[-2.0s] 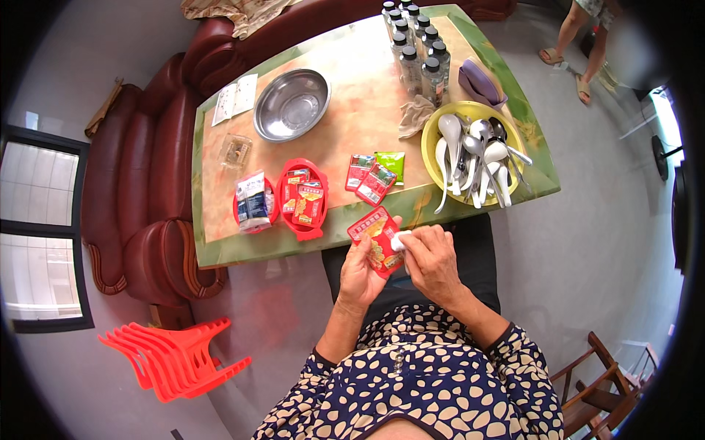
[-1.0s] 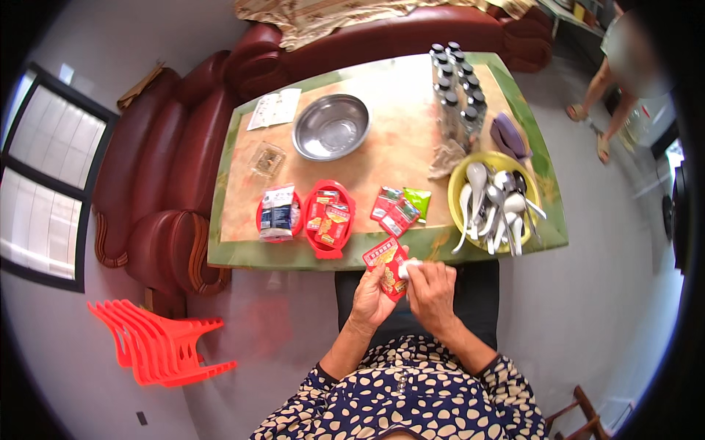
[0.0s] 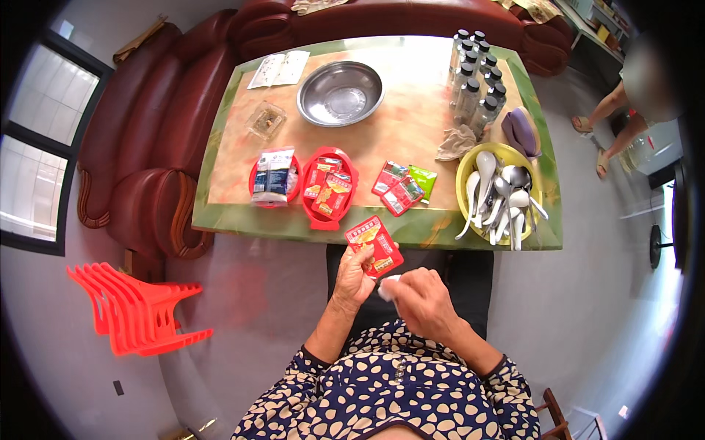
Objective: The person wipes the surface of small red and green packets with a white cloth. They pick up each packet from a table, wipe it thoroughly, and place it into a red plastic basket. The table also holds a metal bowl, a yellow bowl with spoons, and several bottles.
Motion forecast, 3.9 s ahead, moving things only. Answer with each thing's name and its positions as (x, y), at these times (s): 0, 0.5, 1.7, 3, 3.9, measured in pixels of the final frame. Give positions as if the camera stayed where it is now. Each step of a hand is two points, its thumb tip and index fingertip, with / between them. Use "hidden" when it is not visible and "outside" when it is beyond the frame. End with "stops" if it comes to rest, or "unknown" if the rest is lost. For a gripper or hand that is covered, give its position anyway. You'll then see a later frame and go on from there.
red snack packet: (374, 246) (321, 217) (333, 169) stops
red snack packet: (402, 195) (402, 195) (402, 195) (393, 197) (418, 246)
small white cloth: (388, 287) (342, 398) (381, 315) hidden (431, 216)
left hand: (371, 245)/(375, 229) (318, 219)/(304, 210) (363, 179)/(353, 164) (396, 204)/(385, 183) (407, 231)/(418, 217)
right hand: (396, 301)/(386, 293) (370, 437)/(341, 424) (396, 342)/(383, 399) (310, 396)/(266, 365) (433, 232)/(438, 212)

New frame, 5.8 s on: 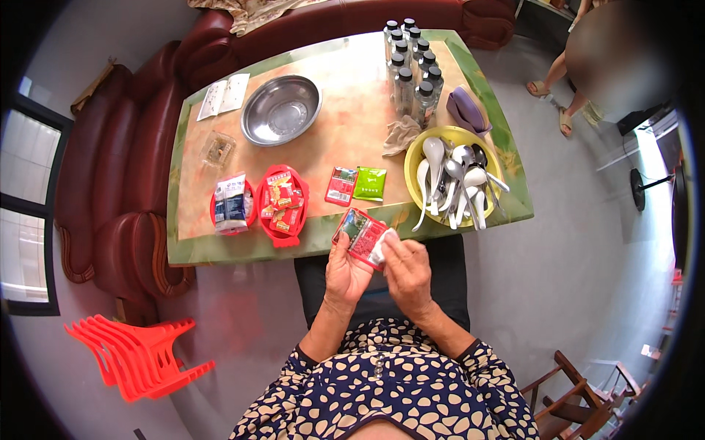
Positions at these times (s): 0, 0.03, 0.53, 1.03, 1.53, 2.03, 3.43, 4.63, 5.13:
red snack packet: (365, 238) (365, 236) (370, 239) (365, 222) (378, 224) (393, 233) (373, 232) (363, 265) (356, 247)
small white cloth: (382, 247) (381, 250) (380, 243) (352, 231) (378, 233) (408, 229) (349, 242) (366, 230) (372, 220)
left hand: (343, 233)/(357, 215) (343, 233)/(359, 214) (350, 235)/(365, 215) (349, 238)/(375, 222) (362, 225)/(384, 213) (376, 220)/(377, 208) (320, 233)/(381, 219) (346, 235)/(370, 220) (356, 243)/(363, 226)
right hand: (387, 262)/(385, 244) (385, 268)/(383, 250) (388, 255)/(384, 241) (358, 250)/(355, 234) (383, 248)/(382, 231) (407, 225)/(403, 216) (355, 265)/(351, 246) (367, 248)/(363, 230) (370, 237)/(370, 217)

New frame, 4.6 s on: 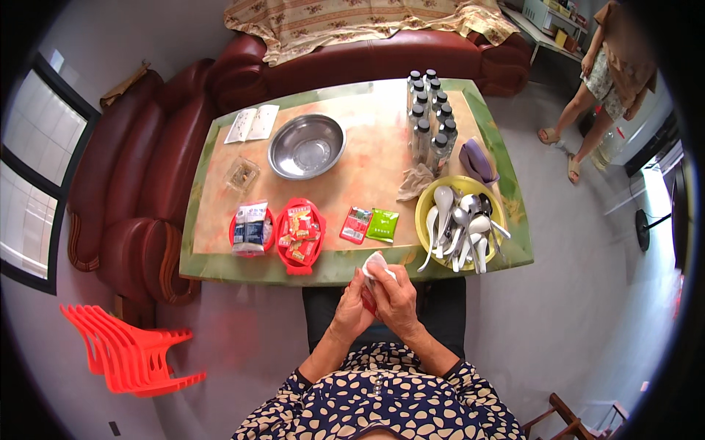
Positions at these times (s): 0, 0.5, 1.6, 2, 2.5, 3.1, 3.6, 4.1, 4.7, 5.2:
red snack packet: (369, 297) (365, 281) (371, 285) (370, 286) (369, 287) (365, 289) (367, 290) (362, 293) (359, 281) (361, 291)
small white cloth: (376, 266) (382, 258) (396, 274) (387, 267) (382, 264) (358, 265) (360, 266) (368, 264) (375, 290) (372, 263)
left hand: (356, 269)/(379, 257) (365, 277)/(373, 263) (362, 275)/(370, 264) (366, 278)/(374, 266) (352, 272)/(372, 261) (332, 270)/(371, 260) (335, 270)/(375, 259) (351, 273)/(372, 258) (336, 269)/(358, 253) (344, 275)/(366, 261)
right hand: (375, 282)/(373, 266) (378, 273)/(380, 255) (387, 288)/(389, 273) (382, 285)/(382, 267) (381, 279)/(381, 261) (357, 291)/(352, 275) (360, 294)/(351, 276) (364, 285)/(365, 263) (376, 308)/(375, 288) (374, 285)/(372, 265)

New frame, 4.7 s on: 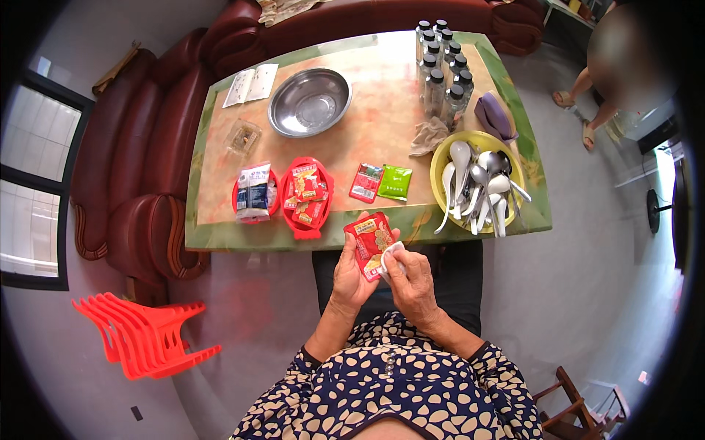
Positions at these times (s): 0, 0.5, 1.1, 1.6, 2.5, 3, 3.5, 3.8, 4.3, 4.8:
red snack packet: (372, 245) (374, 257) (374, 275) (377, 279) (375, 250) (375, 267) (375, 268) (372, 247) (376, 260) (371, 268)
small white cloth: (390, 255) (386, 226) (370, 235) (368, 238) (388, 264) (383, 235) (380, 237) (364, 261) (392, 244) (389, 234)
left hand: (346, 233)/(370, 214) (355, 239)/(379, 222) (377, 254)/(380, 230) (371, 266)/(386, 236) (354, 238)/(378, 225) (371, 254)/(384, 233) (380, 270)/(387, 241) (353, 251)/(376, 232) (360, 249)/(375, 233) (358, 253)/(356, 248)
right hand: (391, 274)/(389, 254) (389, 250)/(386, 228) (375, 249)/(369, 232) (375, 259)/(365, 240) (393, 282)/(388, 269) (383, 256)/(382, 238) (382, 253)/(376, 237) (371, 281)/(362, 266) (387, 241)/(392, 227) (392, 222)/(380, 226)

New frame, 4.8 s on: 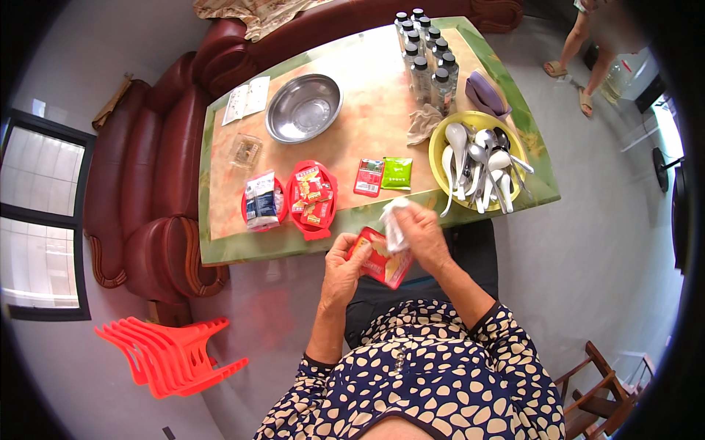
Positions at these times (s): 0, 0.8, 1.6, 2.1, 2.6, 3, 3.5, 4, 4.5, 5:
red snack packet: (381, 258) (385, 259) (392, 262) (380, 244) (384, 249) (382, 245) (385, 251) (382, 251) (375, 250) (369, 242)
small white cloth: (394, 222) (407, 234) (391, 238) (393, 224) (390, 228) (379, 250) (392, 224) (386, 225) (370, 228) (380, 278)
left hand: (366, 245)/(364, 241) (381, 263)/(378, 252) (392, 269)/(389, 240) (380, 260)/(374, 231) (386, 268)/(382, 235) (387, 269)/(385, 239) (373, 254)/(381, 232) (381, 267)/(379, 231) (372, 263)/(376, 228) (361, 245)/(370, 227)
right hand: (396, 209)/(385, 215) (398, 237)/(393, 237) (387, 238)/(388, 228) (407, 238)/(402, 215) (401, 240)/(394, 223) (387, 256)/(383, 240) (402, 233)/(400, 222) (398, 233)/(394, 217) (382, 235)/(378, 222) (392, 280)/(386, 275)

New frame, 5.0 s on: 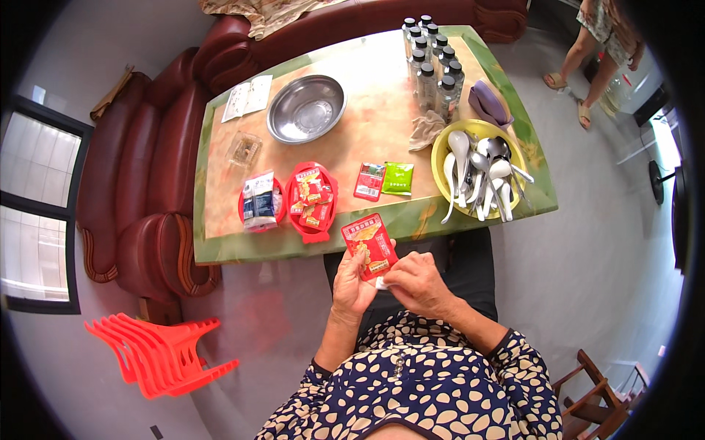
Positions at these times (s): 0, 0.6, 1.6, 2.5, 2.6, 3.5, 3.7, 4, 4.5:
red snack packet: (370, 246) (374, 247) (367, 241) (317, 243) (310, 243) (364, 256) (368, 254) (366, 256) (316, 241)
small white cloth: (381, 283) (378, 233) (389, 247) (508, 210) (474, 223) (358, 256) (378, 230) (386, 247) (396, 271)
left hand: (362, 249)/(372, 231) (380, 261)/(374, 232) (369, 254)/(364, 228) (317, 244)/(310, 237) (310, 244)/(303, 239) (340, 253)/(367, 240) (366, 263)/(377, 242) (363, 265)/(376, 245) (320, 238)/(319, 230)
right hand: (392, 285)/(387, 280) (389, 244)/(386, 231) (398, 257)/(395, 249) (489, 218)/(488, 199) (465, 232)/(462, 217) (371, 264)/(367, 251) (383, 244)/(382, 229) (378, 252)/(374, 240) (404, 275)/(398, 267)

